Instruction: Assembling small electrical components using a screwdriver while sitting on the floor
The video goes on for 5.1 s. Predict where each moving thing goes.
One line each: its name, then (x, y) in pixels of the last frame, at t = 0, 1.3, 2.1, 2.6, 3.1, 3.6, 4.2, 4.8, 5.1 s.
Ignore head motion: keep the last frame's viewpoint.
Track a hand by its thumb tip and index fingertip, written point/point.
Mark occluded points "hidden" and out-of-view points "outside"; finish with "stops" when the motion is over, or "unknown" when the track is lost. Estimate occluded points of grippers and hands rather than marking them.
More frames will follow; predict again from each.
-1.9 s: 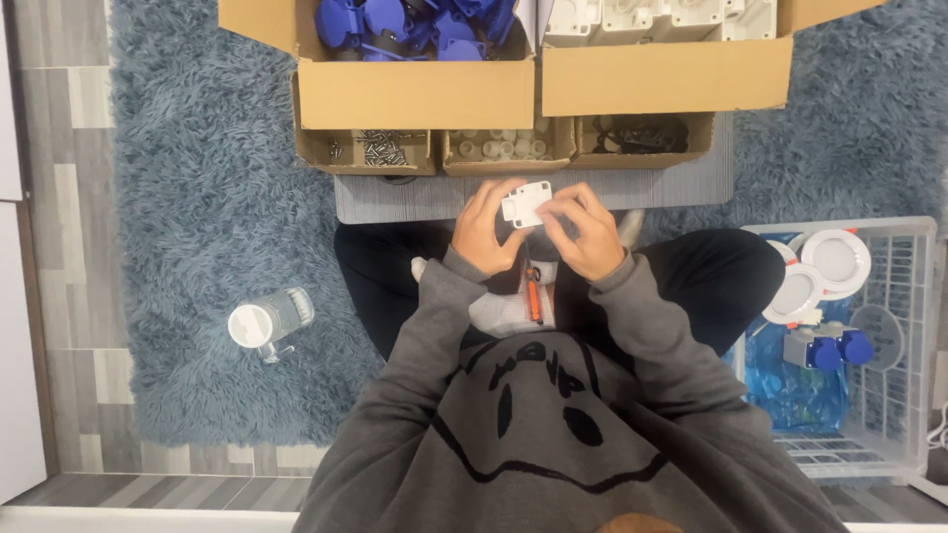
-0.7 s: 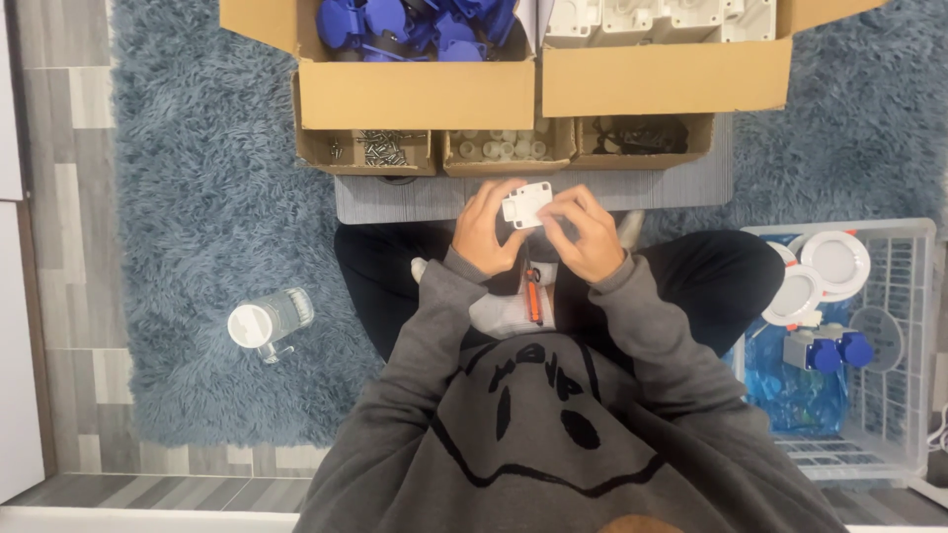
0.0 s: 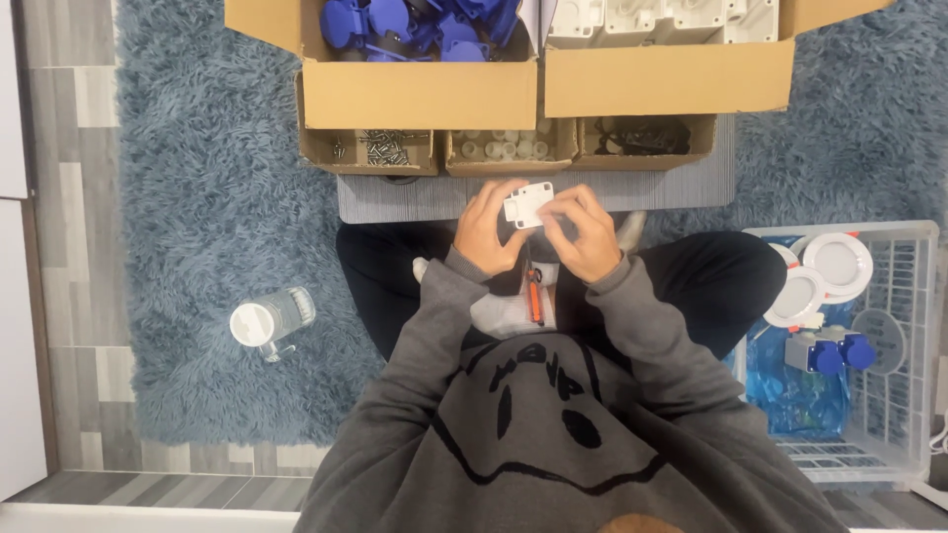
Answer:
white plastic socket housing: (529, 206) (528, 205) (528, 203) (529, 201) (529, 204) (528, 210) (524, 245) (520, 271) (520, 280)
left hand: (535, 229)/(526, 182) (534, 228)/(524, 181) (535, 227)/(525, 179) (536, 225)/(525, 178) (536, 227)/(525, 180) (536, 233)/(523, 188) (527, 269)/(515, 229) (508, 286)/(508, 236) (526, 313)/(514, 256)
right hand: (545, 216)/(540, 214) (550, 216)/(544, 217) (550, 213)/(544, 214) (548, 215)/(544, 215) (560, 210)/(554, 208) (576, 200)/(569, 199) (564, 223)/(557, 214) (524, 304)/(526, 263) (538, 288)/(536, 241)

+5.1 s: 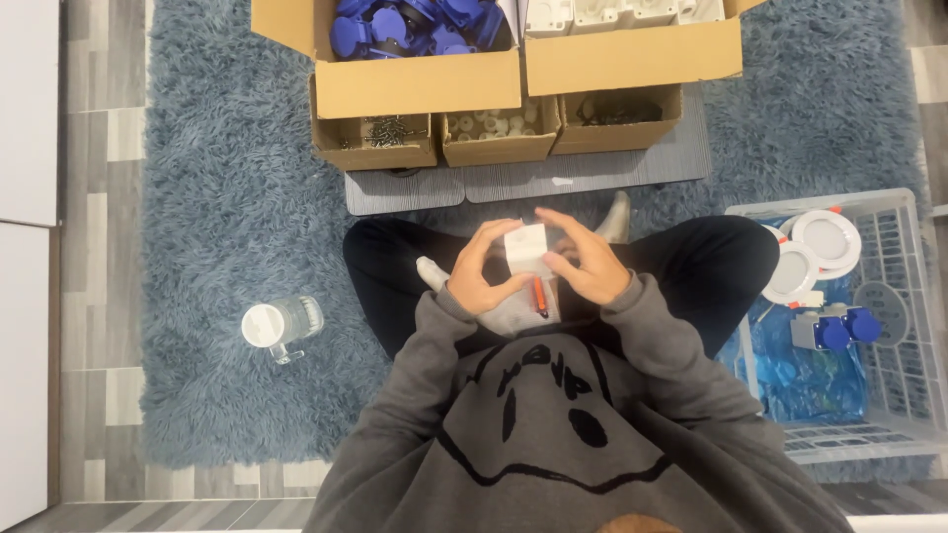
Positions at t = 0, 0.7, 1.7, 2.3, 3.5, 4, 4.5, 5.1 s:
white socket with blue cap: (819, 332) (819, 332) (819, 332) (819, 332) hidden hidden (819, 83) (845, 296)
left hand: (534, 280)/(519, 223) (535, 290)/(517, 227) (526, 272)/(513, 222) (527, 286)/(511, 226) (472, 253)/(465, 233) (454, 226)/(438, 206) (444, 192)/(423, 171) (509, 244)/(502, 227)
right hand: (544, 255)/(539, 212) (539, 269)/(540, 221) (531, 280)/(533, 218) (531, 279)/(531, 215) unknown

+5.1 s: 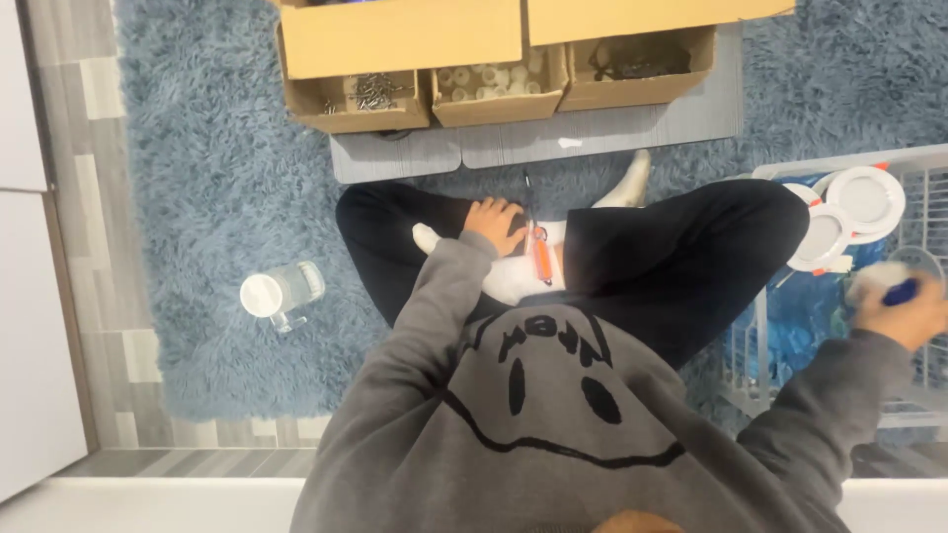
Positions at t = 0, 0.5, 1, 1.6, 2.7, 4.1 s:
white socket with blue cap: (889, 287) (591, 168) (514, 161) (517, 159) stops
left hand: (525, 230)/(517, 211) (537, 202)/(530, 158) (518, 182)/(509, 139) (510, 169)/(519, 140) (512, 162)/(515, 146) (513, 161)/(518, 143)
right hand: (872, 286)/(913, 268) (583, 188)/(603, 145) (540, 187)/(553, 138) (565, 174)/(566, 147) (528, 185)/(532, 137) (528, 183)/(533, 136)

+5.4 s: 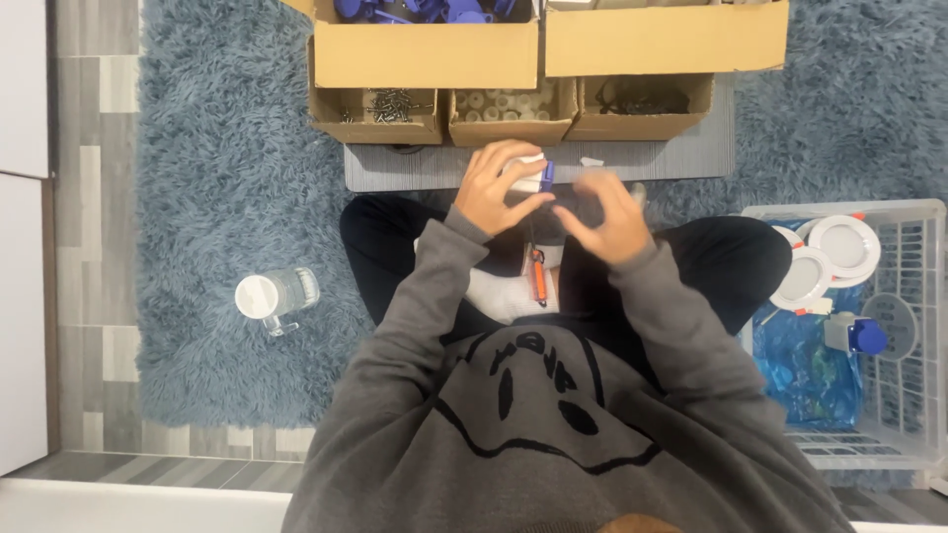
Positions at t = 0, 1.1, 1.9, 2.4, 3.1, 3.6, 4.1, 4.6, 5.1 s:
orange-handled screwdriver: (538, 272) (591, 220) (675, 205) (671, 207) (663, 215) (661, 216) (664, 207) stops
right hand: (554, 214)/(569, 186) (597, 229)/(596, 217) (722, 207)/(720, 197) (715, 203)/(705, 195) (698, 202)/(687, 197) (697, 200)/(681, 199) (700, 204)/(685, 195) (682, 215)/(694, 195) (686, 211)/(694, 197)

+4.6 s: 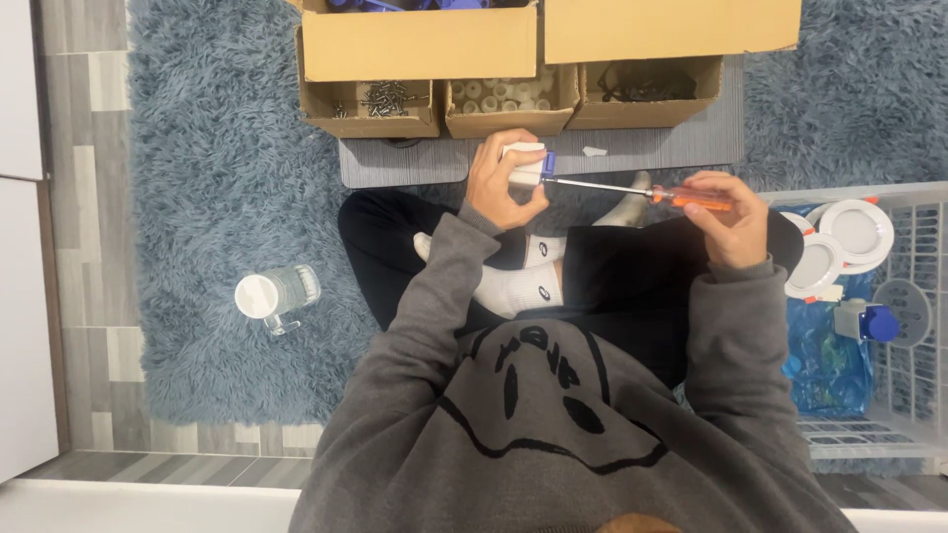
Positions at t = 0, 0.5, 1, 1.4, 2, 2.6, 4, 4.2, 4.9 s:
orange-handled screwdriver: (667, 195) (668, 196) (668, 197) (664, 202) (666, 201) (668, 203) (672, 197) (677, 197) (692, 197)
left hand: (542, 185)/(545, 154) (542, 185)/(545, 154) (543, 184)/(545, 153) (542, 184)/(544, 153) (543, 185)/(545, 154) (543, 185)/(546, 154) (544, 183)/(545, 153) (546, 181)/(546, 151) (489, 134)/(497, 128)
right hand: (685, 204)/(696, 183) (688, 200)/(697, 185) (698, 191)/(696, 183) (701, 188)/(686, 182) (707, 184)/(688, 181) (705, 185)/(690, 182) (692, 201)/(694, 190) (697, 203)/(702, 191) (715, 200)/(718, 189)

